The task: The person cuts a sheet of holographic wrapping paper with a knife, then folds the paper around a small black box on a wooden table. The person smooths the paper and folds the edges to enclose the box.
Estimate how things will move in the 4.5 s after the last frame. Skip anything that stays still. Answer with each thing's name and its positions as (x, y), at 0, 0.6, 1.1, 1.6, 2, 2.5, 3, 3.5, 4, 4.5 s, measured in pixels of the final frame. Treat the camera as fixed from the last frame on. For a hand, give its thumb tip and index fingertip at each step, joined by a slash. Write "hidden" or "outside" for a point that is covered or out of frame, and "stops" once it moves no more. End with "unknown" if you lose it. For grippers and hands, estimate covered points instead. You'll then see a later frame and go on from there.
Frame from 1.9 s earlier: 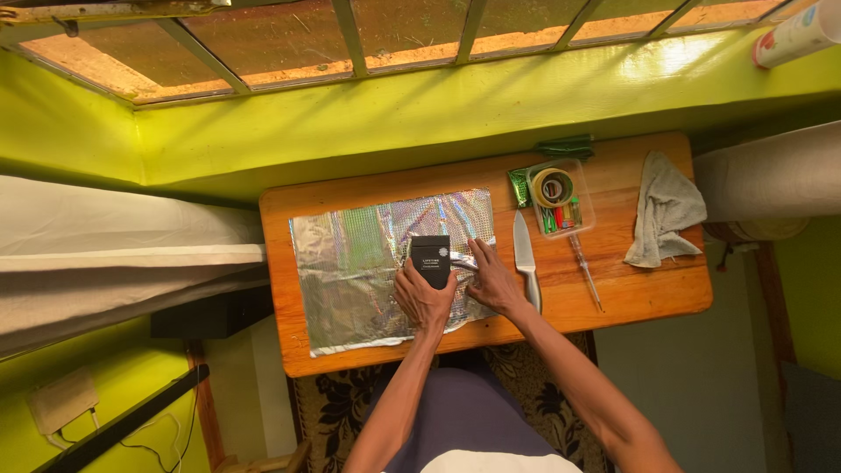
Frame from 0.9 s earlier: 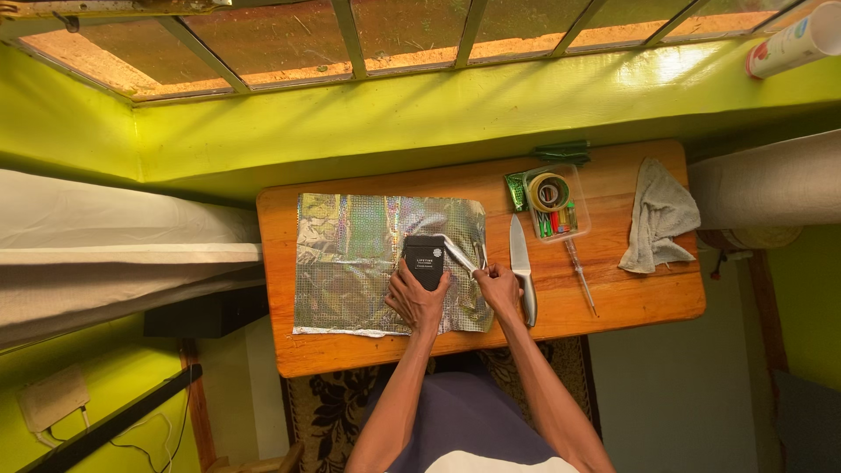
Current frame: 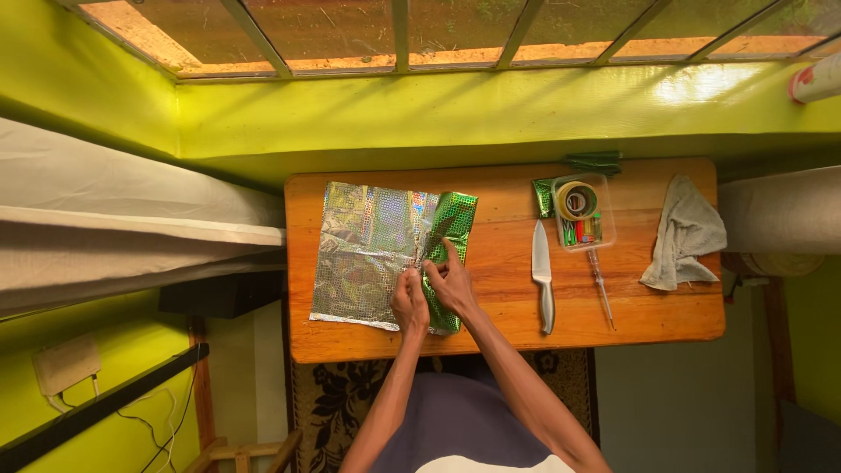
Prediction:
left hand: (414, 272)/(417, 271) (433, 288)/(426, 281) (441, 271)/(425, 264) (442, 271)/(426, 264) (440, 271)/(427, 264) (441, 271)/(428, 264) (423, 297)/(417, 288) (460, 308)/(454, 291) (474, 333)/(466, 315) (468, 315)/(457, 322)
right hand: (425, 263)/(448, 237) (455, 233)/(466, 214) (452, 218)/(459, 220) (457, 231)/(465, 233) (443, 261)/(439, 237) (448, 260)/(434, 228) stops

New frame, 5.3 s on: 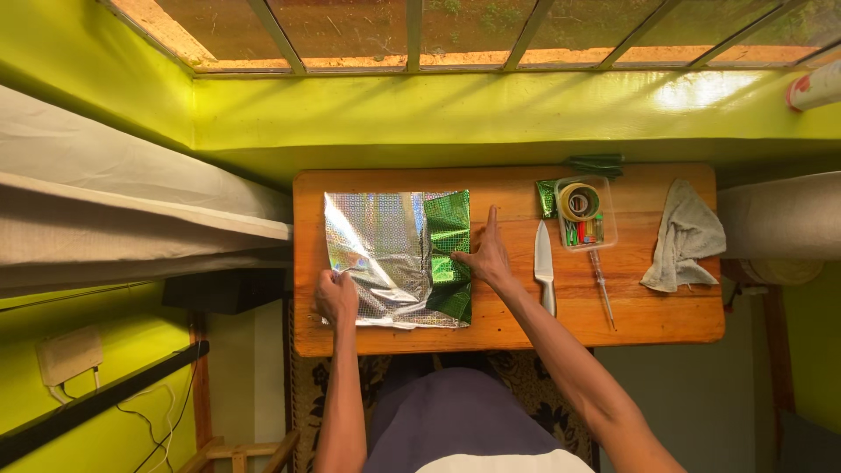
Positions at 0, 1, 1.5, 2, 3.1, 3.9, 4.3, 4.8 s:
green and silver holographic wrapping paper: (398, 259) (462, 237) (398, 256) (405, 255) (405, 255) (405, 255) (405, 255) (414, 253)
yellowish clear tape roll: (578, 201) (578, 201) (578, 201) (578, 201) (577, 200) (579, 210) (584, 221) (584, 221)
left hand: (344, 276)/(341, 283) (488, 272)/(485, 279) (331, 269)/(330, 272) (399, 261)/(383, 250) (457, 270)/(416, 241) (425, 281)/(415, 268) (368, 275)/(352, 271) (338, 276)/(328, 279)
right hand: (454, 257)/(497, 206) (465, 252)/(478, 236) (465, 254)/(483, 232) (446, 270)/(440, 258) (570, 223)/(575, 210) (570, 233)/(573, 226) (564, 247)/(573, 234) (471, 272)/(480, 259)

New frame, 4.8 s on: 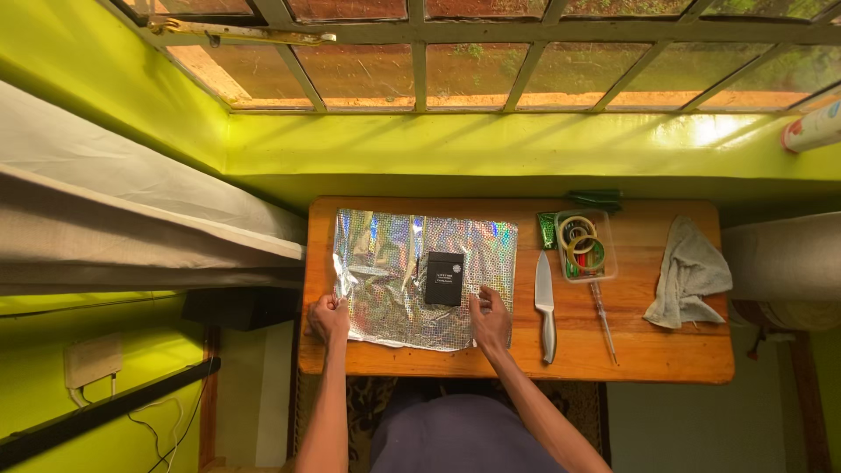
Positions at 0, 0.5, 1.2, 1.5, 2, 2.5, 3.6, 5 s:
green and silver holographic wrapping paper: (420, 279) (444, 277) (463, 283) (464, 284) (466, 285) (467, 285) (455, 285) (426, 274)
left hand: (346, 296)/(337, 298) (403, 298)/(404, 301) (441, 291)/(434, 272) (463, 306)/(461, 275) (468, 301)/(461, 267) (471, 303)/(459, 266) (411, 288)/(393, 280) (405, 347)/(398, 315)
right hand: (473, 297)/(483, 285) (456, 281)/(458, 278) (526, 273)/(497, 285) (500, 286)/(501, 292) (504, 287)/(504, 291) (516, 290)/(526, 283) (488, 281)/(498, 280) (432, 291)/(475, 266)

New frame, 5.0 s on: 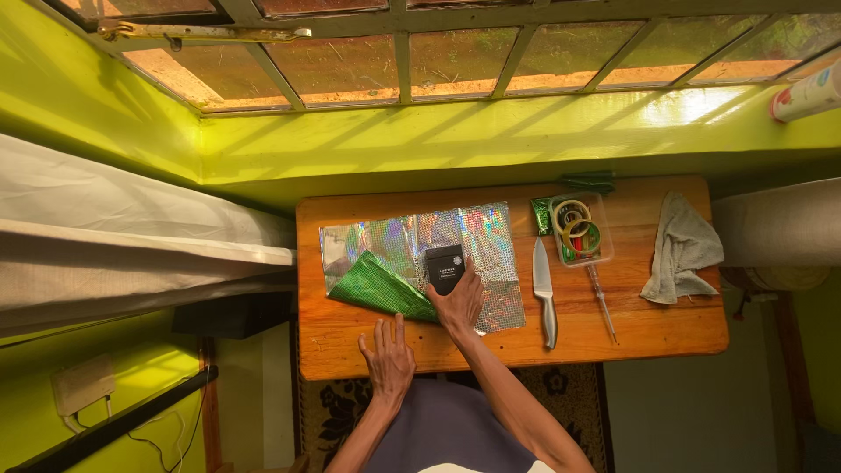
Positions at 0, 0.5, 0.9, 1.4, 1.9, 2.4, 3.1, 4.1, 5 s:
green and silver holographic wrapping paper: (420, 268) (422, 268) (421, 279) (412, 276) (408, 275) (410, 266) (406, 262) (406, 260) (399, 259)
small black box: (445, 269) (445, 267) (479, 261) (477, 263) (478, 259) (481, 261) (479, 260) (473, 262) (457, 255)
left hand: (407, 346)/(397, 314) (393, 337)/(404, 300) (376, 352)/(387, 312) (393, 334)/(383, 297) (501, 282)/(465, 243) (499, 285)/(471, 244) (496, 280)/(471, 247) (488, 285)/(452, 255) (462, 278)/(453, 264)
right hand: (429, 287)/(471, 258) (432, 288)/(469, 258) (464, 277)/(504, 251) (505, 272)/(521, 273) (501, 265)/(506, 267) (503, 263)/(511, 254) (501, 260)/(497, 257) (483, 261)/(491, 254) (460, 251)/(470, 251)

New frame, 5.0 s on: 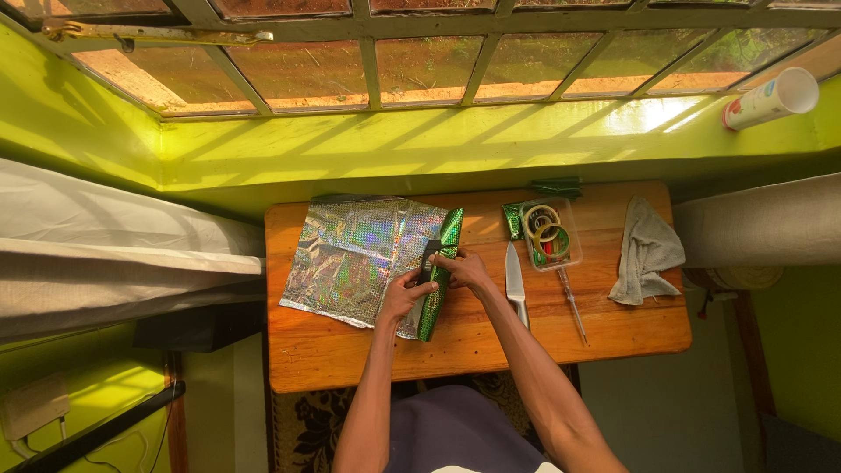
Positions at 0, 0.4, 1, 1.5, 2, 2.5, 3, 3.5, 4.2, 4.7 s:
left hand: (436, 285)/(427, 270) (428, 283)/(419, 272) (439, 281)/(429, 277) (438, 285)/(427, 278) (433, 285)/(415, 273) (410, 285)/(400, 278) (400, 274)/(397, 296) (398, 276)/(392, 279) (399, 267)/(395, 255) (393, 266)/(380, 258)
right hand: (434, 258)/(444, 258) (421, 259)/(454, 257) (423, 259)/(445, 272) (425, 248)/(446, 252) (463, 220)/(475, 225) (441, 269)/(440, 268) (435, 278)/(440, 268) (433, 282)/(440, 267) (430, 279)/(432, 268) (421, 279)/(429, 266)

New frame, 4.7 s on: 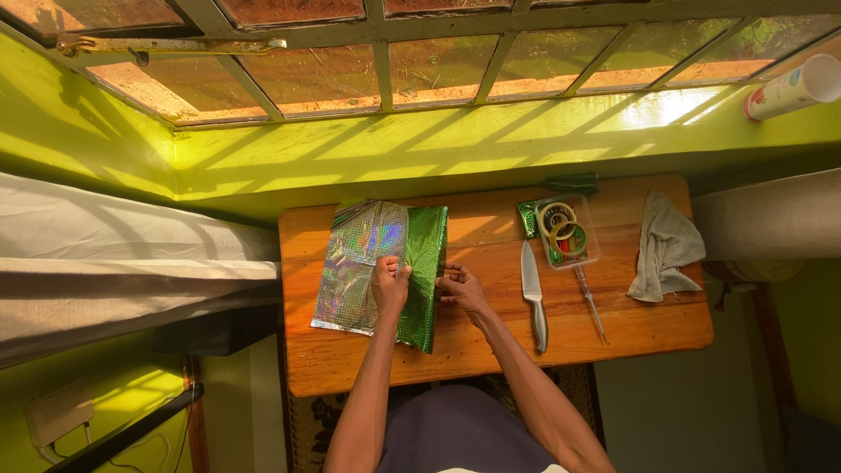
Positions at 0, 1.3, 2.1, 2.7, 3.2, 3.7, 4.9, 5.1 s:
left hand: (408, 268)/(395, 261) (383, 271)/(373, 268) (387, 283)/(383, 274) (385, 283)/(380, 274) (377, 282)/(375, 274) (385, 288)/(365, 286) (368, 286)/(366, 281) (383, 291)/(371, 274)
right hand: (436, 281)/(444, 267) (416, 268)/(422, 260) (420, 279)/(426, 270) (425, 274)/(422, 273) (412, 265)/(410, 271) (403, 264)/(397, 268) (384, 295)/(387, 279) (401, 290)/(401, 276)

